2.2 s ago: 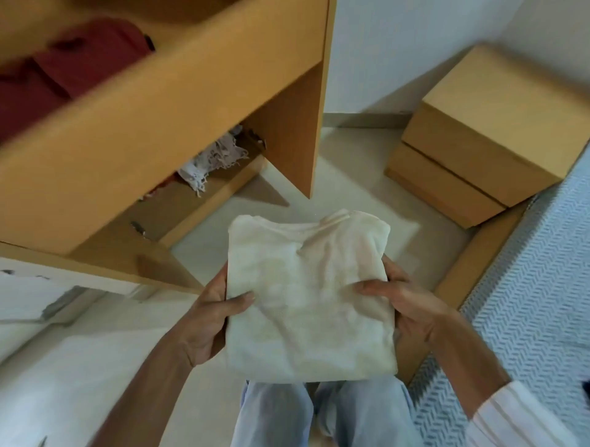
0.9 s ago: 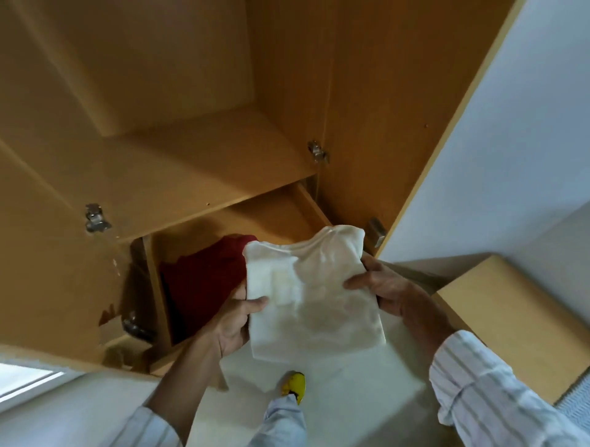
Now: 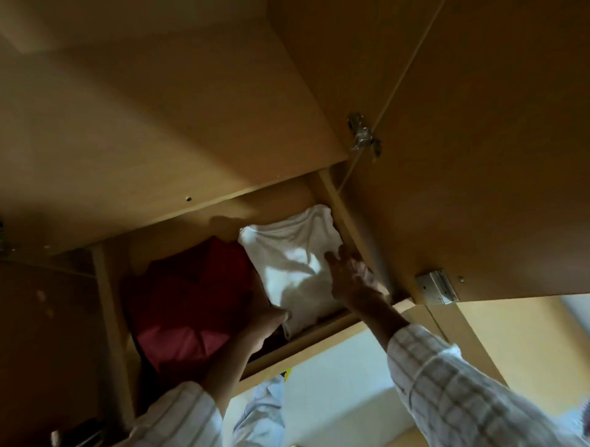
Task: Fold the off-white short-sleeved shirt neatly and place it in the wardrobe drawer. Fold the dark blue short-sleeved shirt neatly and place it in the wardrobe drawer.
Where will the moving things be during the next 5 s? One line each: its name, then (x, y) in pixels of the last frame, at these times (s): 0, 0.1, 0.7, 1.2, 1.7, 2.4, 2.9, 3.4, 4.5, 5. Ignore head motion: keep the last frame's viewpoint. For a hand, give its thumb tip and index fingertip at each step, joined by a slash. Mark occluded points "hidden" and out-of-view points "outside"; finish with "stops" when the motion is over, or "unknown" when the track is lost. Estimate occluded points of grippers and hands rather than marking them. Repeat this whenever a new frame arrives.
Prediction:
left hand: (289, 317)/(263, 266) (283, 318)/(256, 266) (279, 315)/(265, 287) outside outside outside outside outside outside outside
right hand: (333, 282)/(326, 254) (332, 291)/(325, 271) (356, 313)/(347, 300) outside outside outside outside outside outside outside

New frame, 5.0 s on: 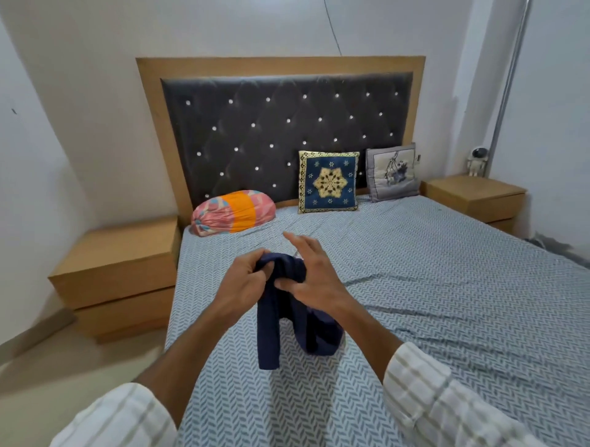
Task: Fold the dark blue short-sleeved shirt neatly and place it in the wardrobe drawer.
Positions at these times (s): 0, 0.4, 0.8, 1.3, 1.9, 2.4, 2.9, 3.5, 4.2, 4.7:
dark blue short-sleeved shirt: (300, 312) (280, 278) (279, 276) (306, 282) (331, 276) (290, 271) (290, 274) (282, 286) (303, 320) (290, 303)
left hand: (268, 265)/(281, 267) (228, 225)/(243, 221) (232, 207)/(239, 219) (263, 252)/(259, 222) (290, 225)/(296, 201) (275, 160)/(269, 170) (236, 187)/(243, 201) (194, 216)/(204, 221) (201, 267)/(211, 270) (208, 247)/(214, 252)
right hand: (280, 280)/(281, 241) (302, 236)/(297, 228) (310, 210)/(309, 207) (277, 229)/(260, 220) (301, 168)/(284, 160) (281, 185)/(281, 179) (302, 147)/(320, 163) (349, 173)/(341, 175) (359, 267)/(368, 278) (342, 230)/(344, 236)

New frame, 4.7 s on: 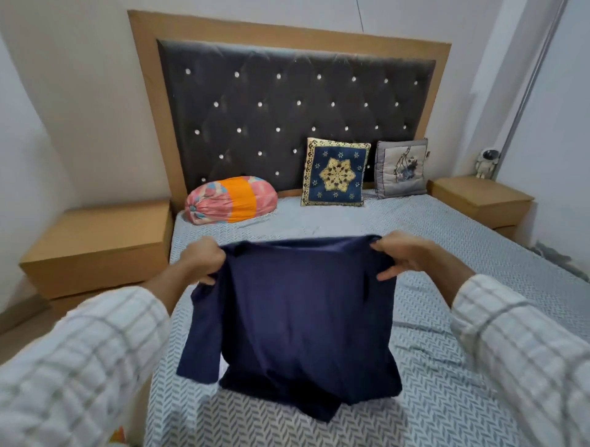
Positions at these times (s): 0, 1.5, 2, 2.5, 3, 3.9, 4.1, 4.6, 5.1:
dark blue short-sleeved shirt: (302, 318) (296, 379) (290, 384) (288, 392) (274, 392) (266, 392) (267, 388) (268, 395) (275, 374)
left hand: (214, 255)/(221, 259) outside outside outside (177, 429)/(169, 442) outside outside (201, 394)/(201, 386) (209, 370)/(197, 383)
right hand: (373, 245)/(376, 252) outside/(402, 432) outside outside outside (164, 388)/(165, 382) (163, 388)/(163, 379) (227, 319)/(224, 316) (220, 283)/(229, 277)

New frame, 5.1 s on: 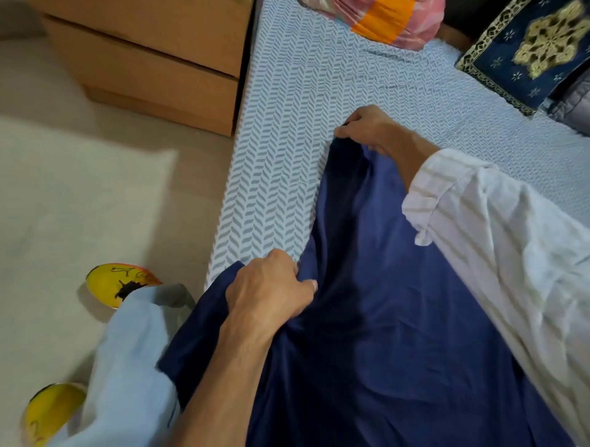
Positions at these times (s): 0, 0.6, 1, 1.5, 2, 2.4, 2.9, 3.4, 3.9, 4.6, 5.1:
dark blue short-sleeved shirt: (396, 323) (384, 307) (380, 299) (379, 294) (377, 298) (385, 307) (408, 304) (431, 290) (457, 288) (424, 294) (432, 334)
left hand: (311, 277)/(291, 290) (308, 258)/(291, 271) (297, 260)/(287, 267) (297, 259)/(290, 267) (292, 250)/(285, 267) (297, 255)/(279, 269) (431, 244)/(427, 221) (487, 203)/(477, 184) (513, 187)/(523, 186) (499, 348)/(493, 339) (459, 388)/(483, 347)
right hand: (334, 132)/(347, 129) (339, 118)/(349, 121) (337, 109)/(336, 123) (333, 98)/(333, 96) (315, 114)/(324, 116) (420, 200)/(429, 191) (510, 324)/(519, 327) (503, 335)/(523, 344) (521, 336)/(529, 342) (518, 330)/(518, 336) (551, 408)/(570, 423)

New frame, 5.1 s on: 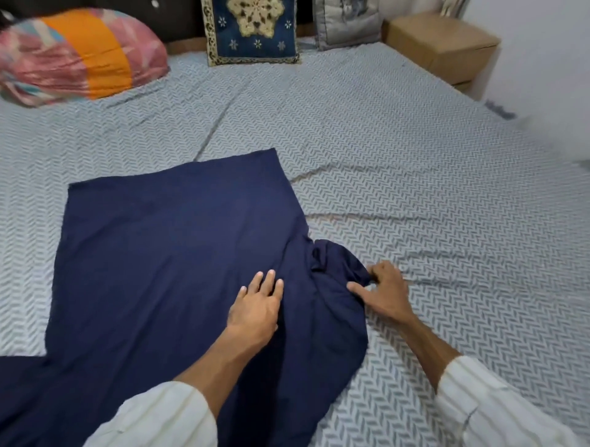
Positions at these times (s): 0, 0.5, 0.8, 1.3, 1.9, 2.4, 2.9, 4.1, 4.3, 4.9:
dark blue short-sleeved shirt: (184, 304) (189, 309) (188, 325) (187, 326) (198, 327) (178, 338) (151, 345) (205, 322) (212, 320) (225, 305)
left hand: (270, 319)/(278, 276) (337, 387)/(322, 359) (311, 414)/(319, 386) (333, 404)/(327, 397) (195, 407)/(192, 371) outside outside outside/(140, 419) outside/(167, 429) (131, 324)/(129, 314)
right hand: (347, 284)/(367, 285) (362, 277)/(367, 269) (381, 268)/(379, 269) (382, 280)/(400, 285) (333, 290)/(352, 268) outside outside (214, 314)/(211, 317) (242, 309)/(244, 318) (170, 306)/(182, 301)

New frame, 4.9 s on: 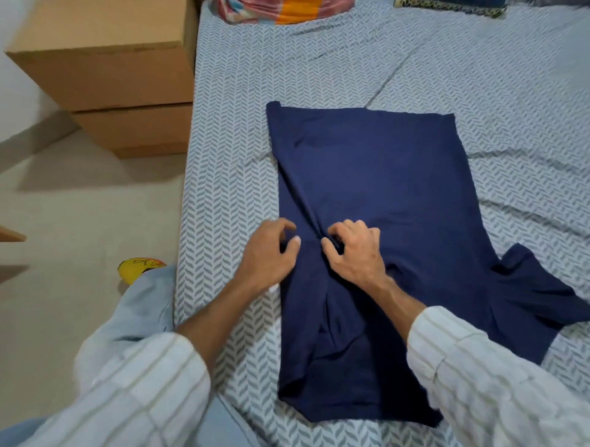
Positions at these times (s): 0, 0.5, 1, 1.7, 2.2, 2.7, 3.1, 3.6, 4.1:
dark blue short-sleeved shirt: (387, 258) (388, 230) (385, 227) (386, 223) (391, 221) (390, 240) (391, 265) (389, 274) (390, 272)
left hand: (296, 241)/(293, 232) (283, 110)/(264, 106) (301, 99)/(298, 94) (275, 83)/(281, 75) (342, 95)/(342, 96) (311, 164)/(292, 139) (323, 354)/(287, 319) (289, 379)/(295, 359) (295, 387)/(293, 382)
right hand: (324, 239)/(333, 238) (331, 237)/(335, 242) (336, 237)/(339, 243) (337, 233)/(338, 241) (344, 240)/(345, 246) (346, 238)/(346, 244) (333, 245)/(356, 245) (386, 261)/(387, 248) (387, 253)/(398, 248)

